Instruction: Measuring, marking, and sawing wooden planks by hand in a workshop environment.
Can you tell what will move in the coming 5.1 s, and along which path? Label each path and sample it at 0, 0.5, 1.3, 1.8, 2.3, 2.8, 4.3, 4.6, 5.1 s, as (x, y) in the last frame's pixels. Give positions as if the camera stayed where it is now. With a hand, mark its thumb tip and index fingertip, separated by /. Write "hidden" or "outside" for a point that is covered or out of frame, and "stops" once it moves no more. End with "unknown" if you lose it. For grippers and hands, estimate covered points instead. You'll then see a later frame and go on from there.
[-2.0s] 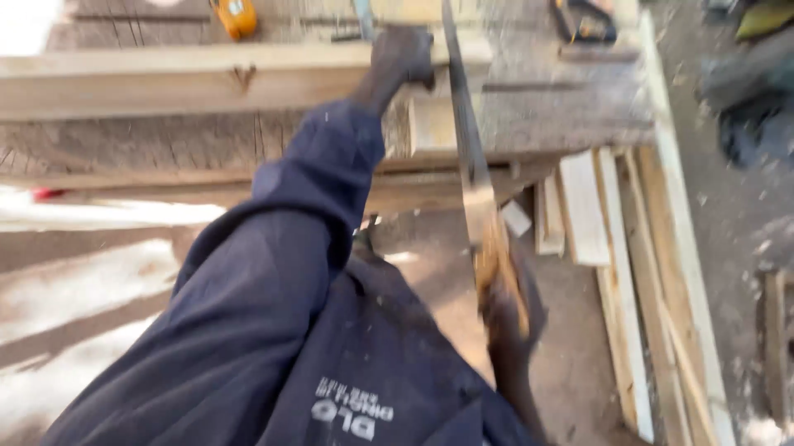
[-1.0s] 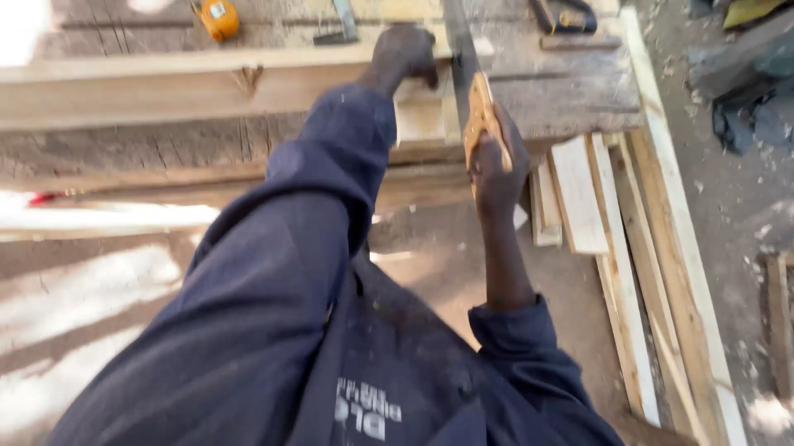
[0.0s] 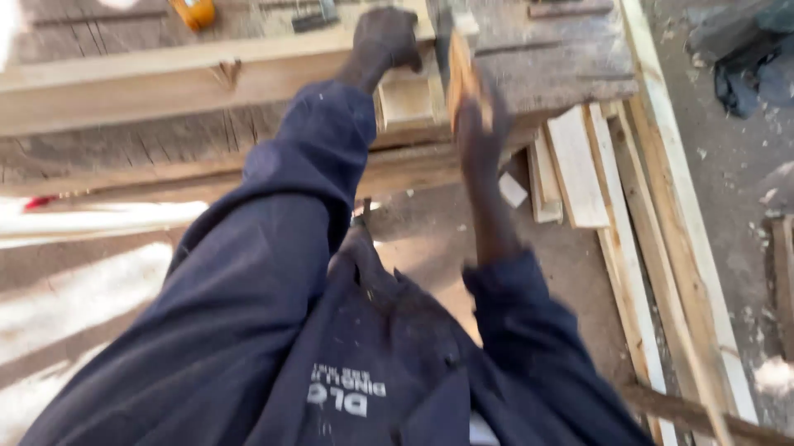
hand saw with wooden handle: (453, 56) (464, 128) (452, 69) (454, 54) (465, 130) (448, 57) (447, 64) (446, 51) (444, 54)
long wooden plank with a knot: (236, 77) (236, 96) (238, 100) (232, 83) (233, 96) (217, 104) (238, 72) (227, 68) (223, 60)
left hand: (419, 79)/(409, 46) (423, 82)/(410, 52) (422, 81)/(408, 48) (419, 78)/(413, 50) (420, 78)/(414, 49) (372, 58)/(334, 21) (417, 92)/(416, 44) (413, 90)/(412, 56) (423, 83)/(414, 46)
right hand: (470, 112)/(476, 90) (489, 204)/(494, 184) (472, 105)/(475, 76) (483, 120)/(484, 96) (497, 211)/(499, 186) (476, 119)/(478, 93) (447, 152)/(466, 122) (445, 138)/(460, 105) (442, 129)/(455, 103)

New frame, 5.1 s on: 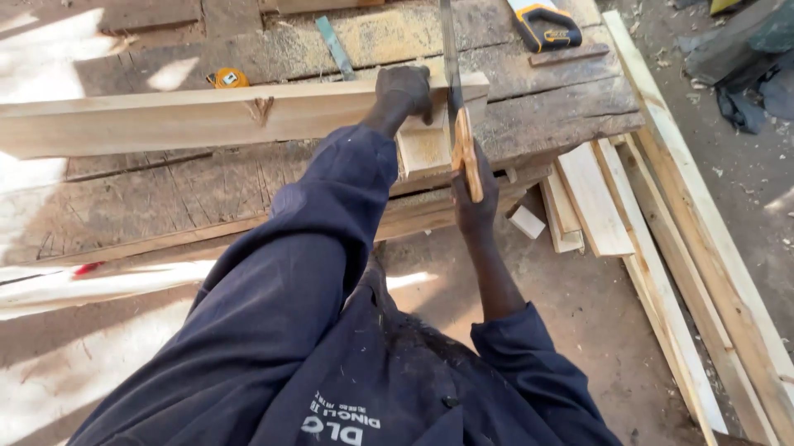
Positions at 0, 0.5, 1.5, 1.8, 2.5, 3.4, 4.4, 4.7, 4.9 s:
hand saw with wooden handle: (455, 97) (470, 211) (460, 96) (467, 185) (455, 96) (469, 215) (458, 107) (475, 200) (462, 82)
right hand: (458, 165)/(469, 140) (481, 299)/(493, 271) (467, 174)/(464, 167) (481, 261)/(485, 243) (463, 172)/(469, 164) (484, 289)/(487, 285) (471, 172)/(476, 153) (494, 278)/(499, 255) (471, 151)/(468, 144)

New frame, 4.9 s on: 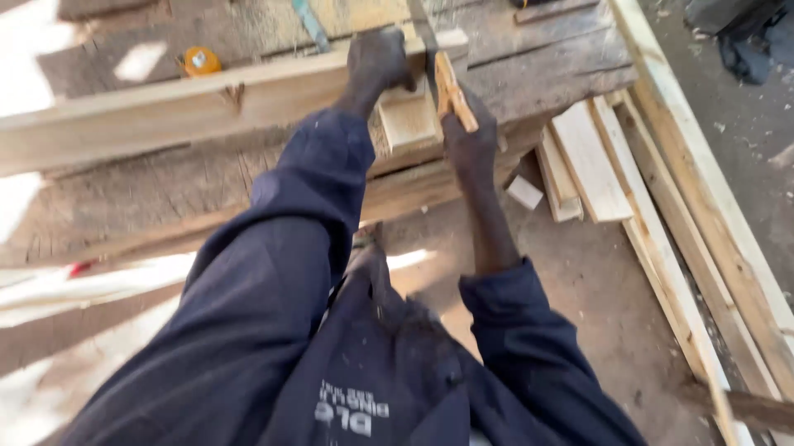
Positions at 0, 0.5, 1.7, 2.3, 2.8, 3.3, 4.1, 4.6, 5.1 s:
hand saw with wooden handle: (434, 52) (434, 77) (430, 71) (431, 74) (453, 154) (459, 178) (431, 58) (446, 126) (456, 180)
right hand: (449, 125)/(446, 118) (458, 163)/(455, 157) (456, 152)/(456, 141) (460, 160)/(460, 156) (476, 231)/(476, 217) (484, 273)/(488, 257) (449, 133)/(459, 146) (466, 209)/(473, 227) (478, 266)/(484, 246)

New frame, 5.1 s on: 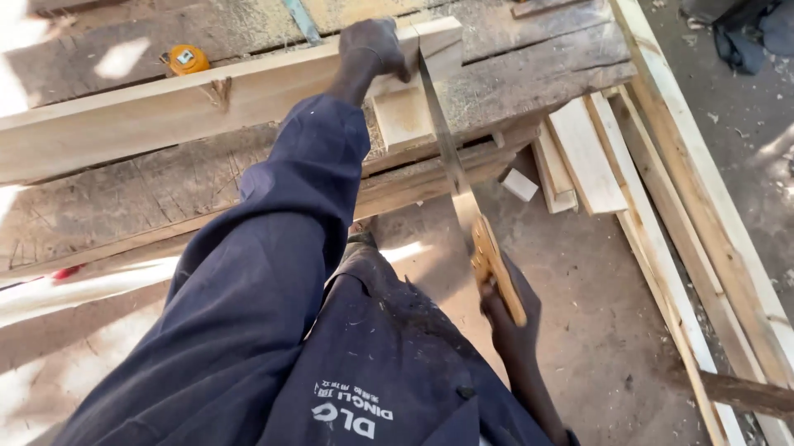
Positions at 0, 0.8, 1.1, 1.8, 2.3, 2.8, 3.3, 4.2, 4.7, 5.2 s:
hand saw with wooden handle: (460, 188) (431, 65) (459, 184) (425, 56) (461, 181) (447, 156) (429, 78) (450, 176) (428, 82) (440, 99)
long wooden plank with a knot: (226, 100) (231, 101) (230, 104) (226, 114) (222, 102) (224, 112) (225, 99) (223, 116) (228, 117) (228, 122)
left hand: (418, 90)/(396, 53) (405, 86)/(389, 49) (412, 83)/(393, 52) (408, 89)/(399, 71) (410, 77)/(395, 50) (410, 77)/(394, 50) (397, 62)/(388, 41) (416, 86)/(396, 60) (409, 79)/(394, 57) (424, 94)/(412, 69)
right hand: (485, 275)/(490, 255) (444, 140)/(453, 146) (482, 261)/(485, 255) (444, 133)/(440, 112) (490, 281)/(496, 261) (474, 231)/(481, 237) (453, 165)/(452, 133) (476, 256)/(483, 230) (451, 146)/(458, 150) (461, 181)/(466, 157)

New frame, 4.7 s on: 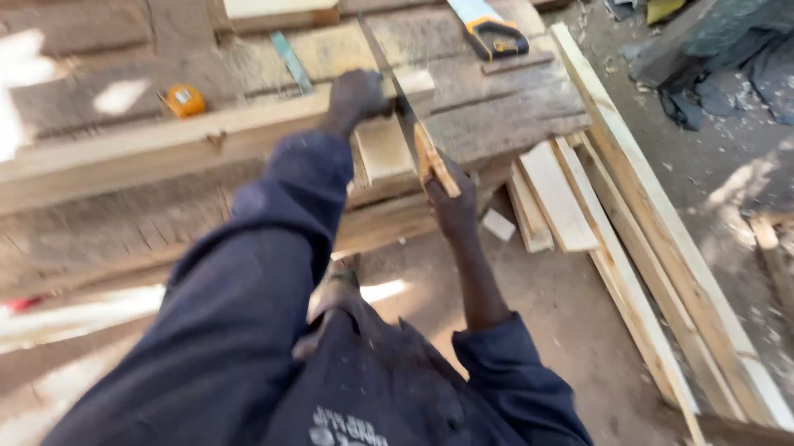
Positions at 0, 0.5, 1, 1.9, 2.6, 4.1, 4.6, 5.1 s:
hand saw with wooden handle: (409, 114) (420, 130) (444, 227) (412, 103) (424, 127) (424, 160) (448, 221) (440, 212)
long wooden plank with a knot: (217, 142) (217, 146) (221, 143) (223, 149) (222, 132) (219, 160) (219, 138) (218, 146)
left hand: (392, 113)/(379, 94) (406, 126)/(395, 105) (405, 128)/(391, 100) (399, 123)/(389, 101) (401, 122)/(387, 97) (400, 125)/(392, 95) (403, 123)/(389, 96) (401, 118)/(386, 92)
right hand: (431, 172)/(437, 176) (440, 204)/(444, 183) (470, 309)/(478, 277) (430, 160)/(424, 138) (441, 210)/(444, 194) (455, 232)/(456, 235) (477, 297)/(482, 284) (467, 291)/(472, 269)

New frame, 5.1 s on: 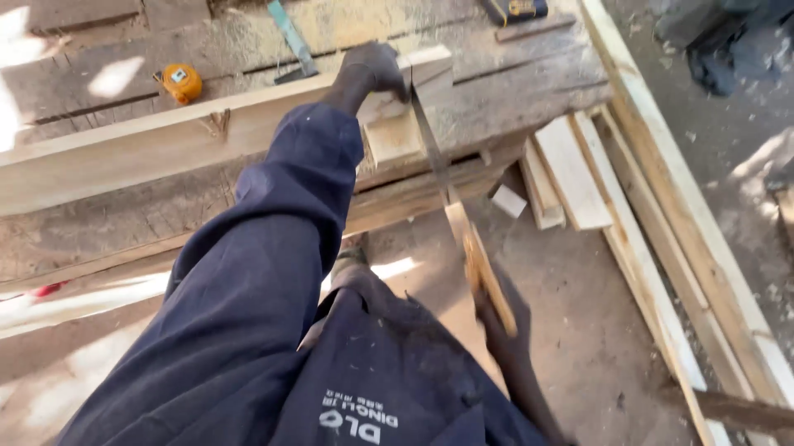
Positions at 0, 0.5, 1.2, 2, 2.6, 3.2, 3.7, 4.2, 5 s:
hand saw with wooden handle: (452, 201) (436, 119) (452, 186) (436, 85) (457, 100) (472, 161) (469, 168) (479, 212) (478, 183)
long wooden plank with a knot: (223, 129) (222, 112) (226, 124) (202, 132) (250, 131) (259, 123) (244, 110) (246, 135) (231, 121)
left hand: (412, 98)/(396, 69) (410, 93)/(400, 56) (411, 89)/(392, 66) (415, 94)/(400, 85) (422, 74)/(409, 72) (417, 58)/(413, 71) (389, 36)/(383, 45) (421, 132)/(402, 68) (414, 112)/(404, 62)
right hand: (478, 282)/(484, 259) (457, 203)/(461, 189) (475, 261)/(480, 238) (463, 156)/(472, 131) (482, 169)/(488, 144) (500, 244)/(503, 215) (506, 249)/(502, 228) (518, 299)/(526, 276) (510, 274)/(519, 236)

